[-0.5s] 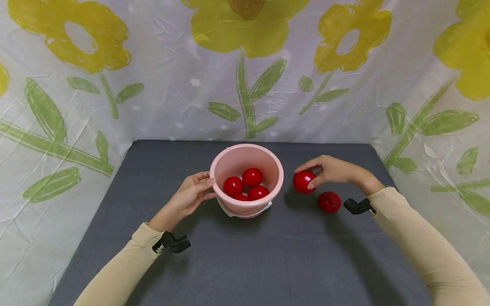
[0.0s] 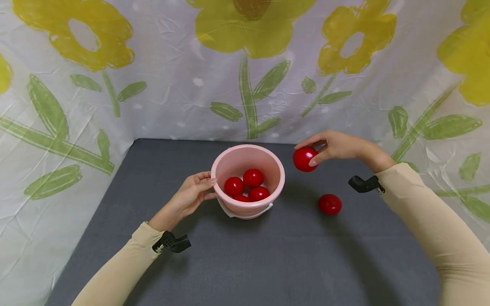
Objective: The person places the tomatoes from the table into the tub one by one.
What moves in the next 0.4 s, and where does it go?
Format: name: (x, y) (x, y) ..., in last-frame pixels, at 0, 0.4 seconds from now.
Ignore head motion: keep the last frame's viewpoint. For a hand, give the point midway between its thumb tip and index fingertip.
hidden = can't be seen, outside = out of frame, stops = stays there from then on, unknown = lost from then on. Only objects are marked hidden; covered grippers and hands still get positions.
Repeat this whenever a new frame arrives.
red tomato: (305, 159) (288, 150)
right hand: (298, 156) (280, 147)

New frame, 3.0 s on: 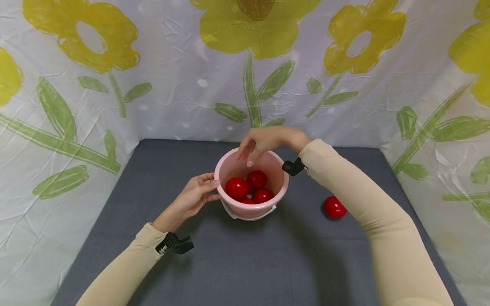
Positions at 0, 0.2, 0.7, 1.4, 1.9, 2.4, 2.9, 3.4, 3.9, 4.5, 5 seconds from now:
red tomato: (335, 207) (335, 207) (335, 207) (335, 207) (335, 207) (335, 206) (337, 203) (340, 179) (324, 158) (298, 150) (275, 156)
right hand: (238, 162) (247, 159) (282, 156) (314, 171) (325, 191) (325, 201) (327, 197) (329, 174) (313, 153) (286, 144) (262, 153)

